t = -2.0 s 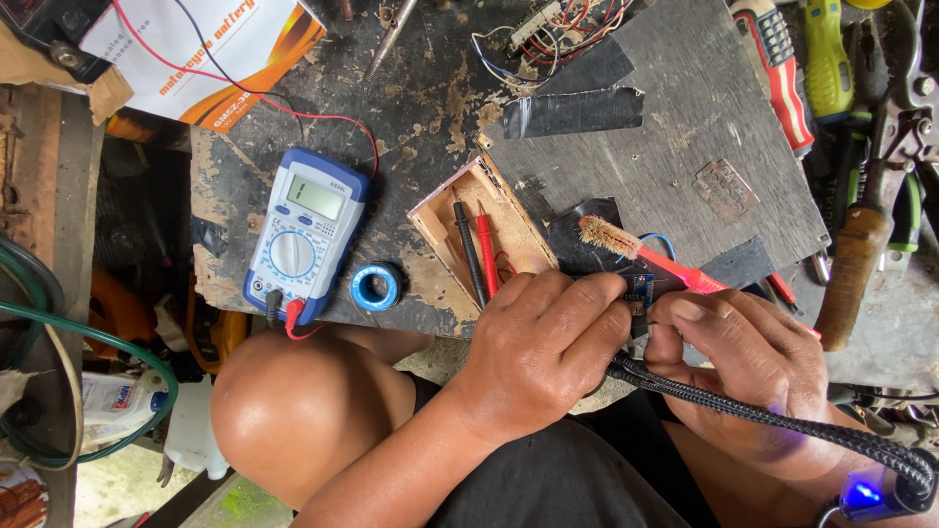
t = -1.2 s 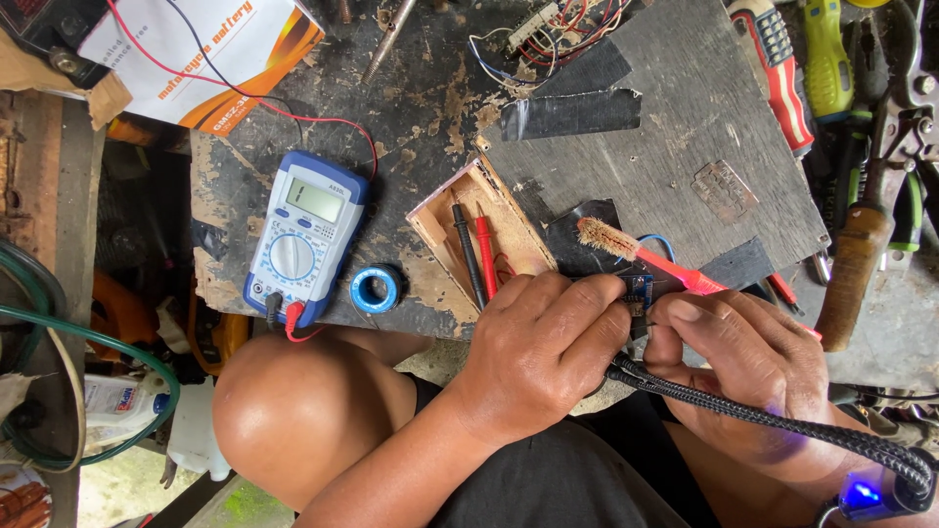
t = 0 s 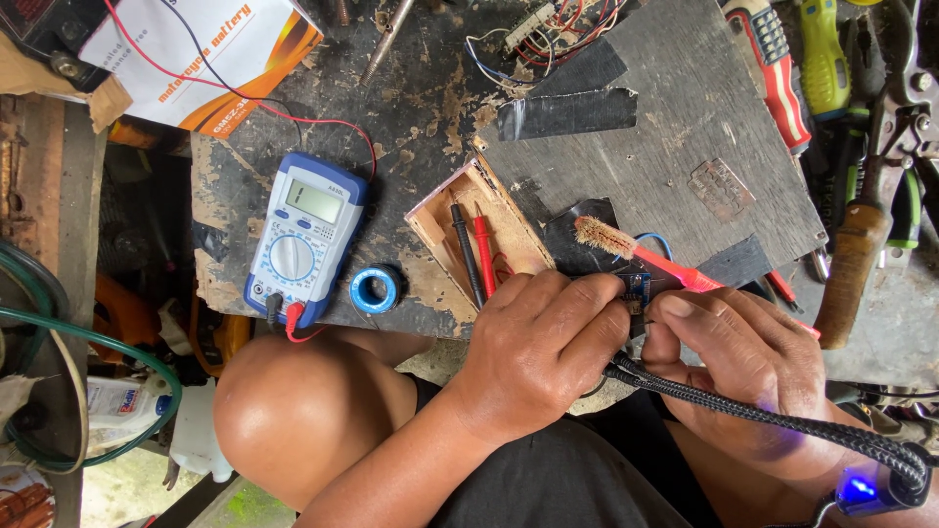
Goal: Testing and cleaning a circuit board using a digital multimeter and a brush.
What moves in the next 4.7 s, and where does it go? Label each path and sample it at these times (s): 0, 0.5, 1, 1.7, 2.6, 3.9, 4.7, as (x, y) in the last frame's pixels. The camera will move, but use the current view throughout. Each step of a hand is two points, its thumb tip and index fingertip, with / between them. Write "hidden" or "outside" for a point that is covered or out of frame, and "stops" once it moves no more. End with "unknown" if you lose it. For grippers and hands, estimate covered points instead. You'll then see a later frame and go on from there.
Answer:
blue circuit board: (635, 287) (631, 285) (625, 283) (599, 270) stops
grey USB cable: hidden hidden (591, 399) (593, 429) outside outside (804, 437)
left hand: (617, 318)/(621, 304) (619, 322)/(624, 311) (613, 318)/(620, 309) (613, 332)/(608, 335) (544, 488)/(551, 484) (623, 510)/(636, 527) (872, 442)/(879, 403)
right hand: (666, 311)/(683, 301) (665, 313)/(676, 300) (666, 312)/(673, 297) (678, 331)/(678, 303) (607, 475)/(602, 468) (650, 487)/(668, 472) outside

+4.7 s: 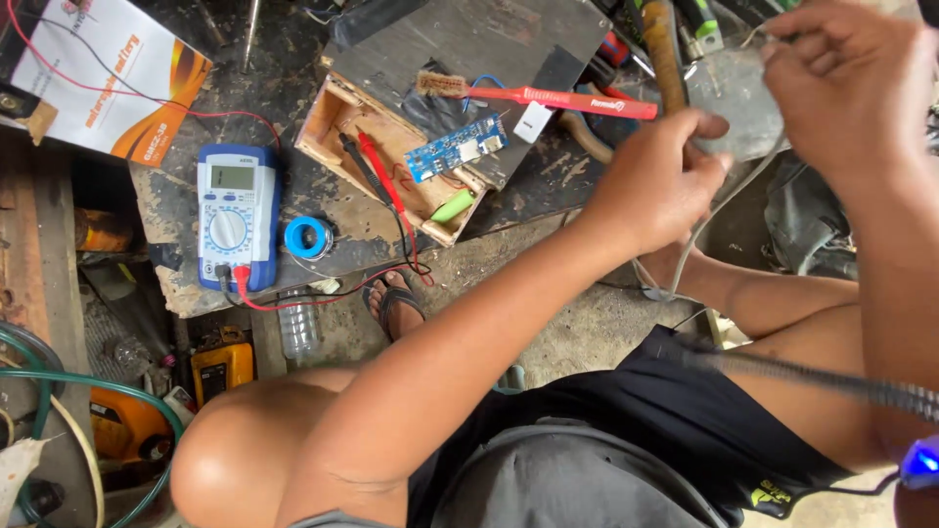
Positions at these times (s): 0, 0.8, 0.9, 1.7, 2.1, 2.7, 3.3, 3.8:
grey USB cable: (712, 217) (723, 239) (718, 240) (727, 240) (689, 253) (716, 222) (713, 219) (710, 248)
left hand: (722, 164)/(722, 140) (758, 107)/(717, 52) (758, 110)/(719, 52) (764, 106)/(712, 56) (766, 99)/(703, 53) (752, 105)/(727, 42) (756, 109)/(719, 55) (770, 157)/(736, 62)
right hand: (779, 54)/(772, 43) (760, 29)/(750, 15) (763, 32)/(755, 17) (752, 29)/(740, 17) (760, 28)/(748, 21) (767, 36)/(750, 25) (772, 55)/(760, 39) (772, 72)/(759, 43)

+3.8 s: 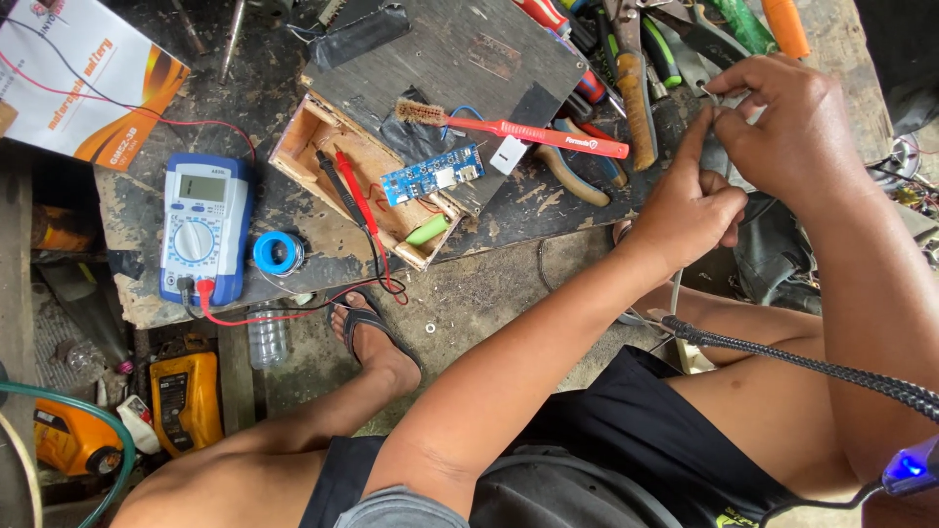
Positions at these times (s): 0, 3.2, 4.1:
blue circuit board: (433, 175) hidden (392, 169)
grey USB cable: (676, 286) (625, 296) (625, 296)
left hand: (732, 201)/(701, 110) (238, 516)/(204, 494) (255, 446)/(229, 430)

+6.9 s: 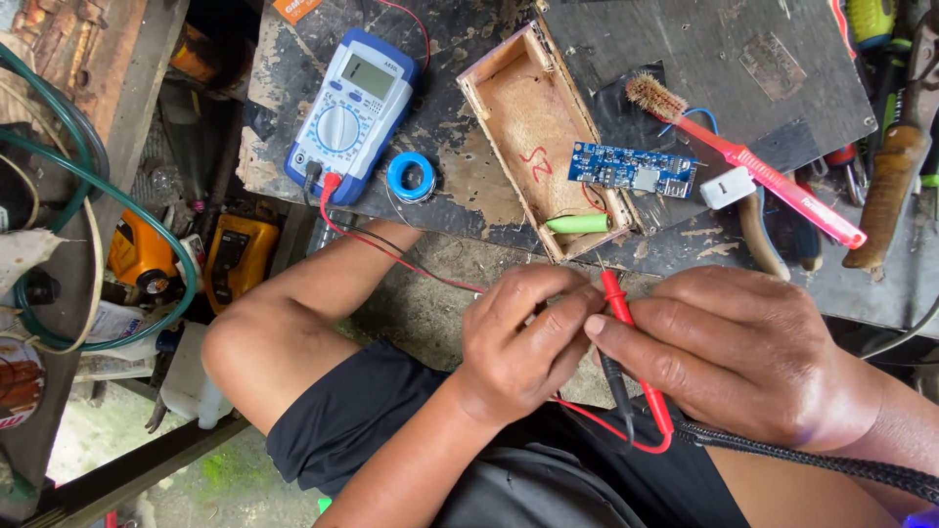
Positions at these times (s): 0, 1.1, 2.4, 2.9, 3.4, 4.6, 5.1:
blue circuit board: (632, 170) (611, 171) (604, 170) (605, 153) (604, 156) (602, 146) (604, 169)
red multimeter probe: (634, 345) (708, 204) (680, 211) (696, 175) (682, 181) (664, 190) (659, 231)
black multimeter probe: (612, 374) (517, 207) (510, 184) (497, 193) (586, 242) (576, 209) (542, 211)
left hand: (598, 309)/(597, 288) (557, 198)/(548, 176) (553, 185)/(558, 176) (525, 187)/(534, 172) (589, 191)/(582, 184) (577, 162)/(571, 153) (574, 194)/(580, 160)
right hand: (626, 344)/(600, 326) (663, 211)/(658, 183) (645, 201)/(637, 180) (656, 164)/(654, 146) (657, 172)/(638, 148) (659, 176)/(634, 167) (649, 228)/(622, 210)

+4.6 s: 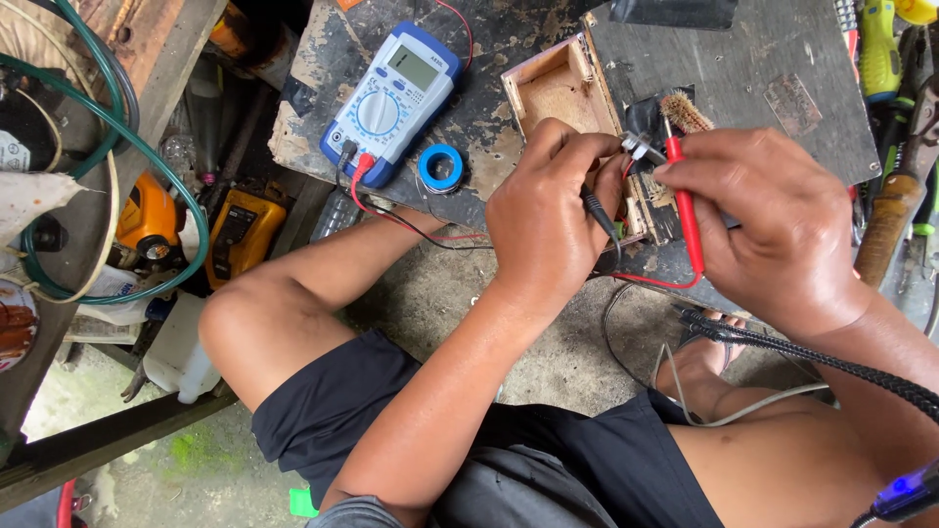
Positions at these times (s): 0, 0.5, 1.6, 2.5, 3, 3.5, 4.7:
blue circuit board: (643, 150) (642, 171) (633, 178) (636, 185) (630, 187) stops
red multimeter probe: (684, 205) (675, 242) (718, 233) (742, 202) (724, 203) (717, 204) (710, 202)
black multimeter probe: (599, 214) (566, 211) (516, 190) (573, 228) (568, 233) (569, 234) (579, 234)
left hand: (616, 163)/(611, 154) (608, 193)/(620, 161) (554, 167)/(541, 138) (611, 226)/(602, 206) (604, 227)/(594, 212) (602, 227)/(597, 211) (606, 231)/(601, 210)
right hand: (689, 185)/(669, 172) (674, 233)/(652, 212) (685, 222)/(688, 199) (696, 206)/(700, 181) (682, 210)/(683, 188) (675, 212)/(678, 196) (675, 214)/(671, 193)

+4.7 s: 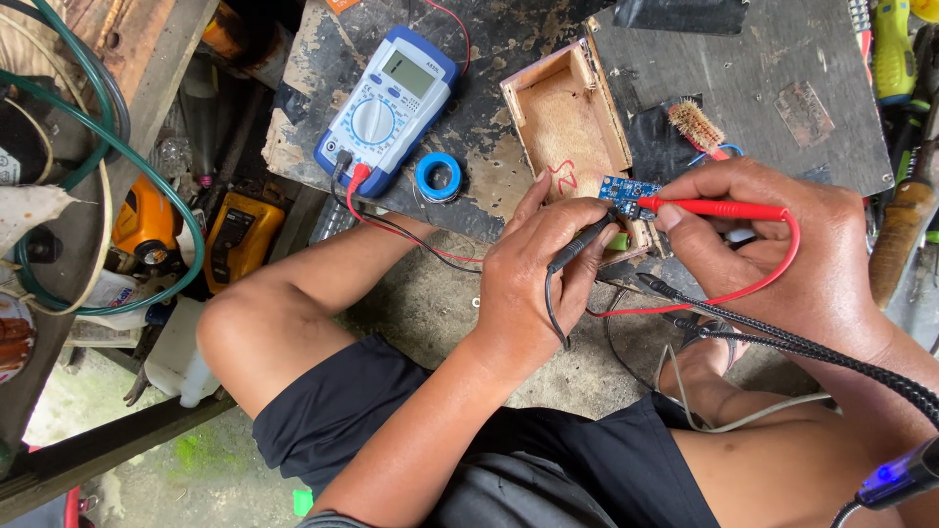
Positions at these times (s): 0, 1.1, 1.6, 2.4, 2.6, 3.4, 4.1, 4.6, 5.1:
red multimeter probe: (716, 208) (693, 222) (679, 212) (693, 214) (688, 213) (696, 210) (698, 211) (703, 210) (707, 207)
black multimeter probe: (581, 242) (598, 253) (631, 255) (658, 256) (655, 259) (660, 254) stops
left hand: (609, 239)/(604, 218) (623, 237)/(612, 211) (525, 227)/(519, 202) (356, 133)/(368, 121) (352, 131)/(378, 129) (392, 121)/(356, 147) (386, 129)/(365, 148) (387, 141)/(366, 143) (381, 149)/(362, 133)
right hand: (680, 220)/(676, 199) (650, 240)/(641, 210) (654, 228)/(638, 204) (668, 231)/(648, 207) (666, 233)/(644, 208) (669, 233)/(650, 209) (668, 241)/(653, 210) (672, 236)/(657, 208) (677, 237)/(661, 204)

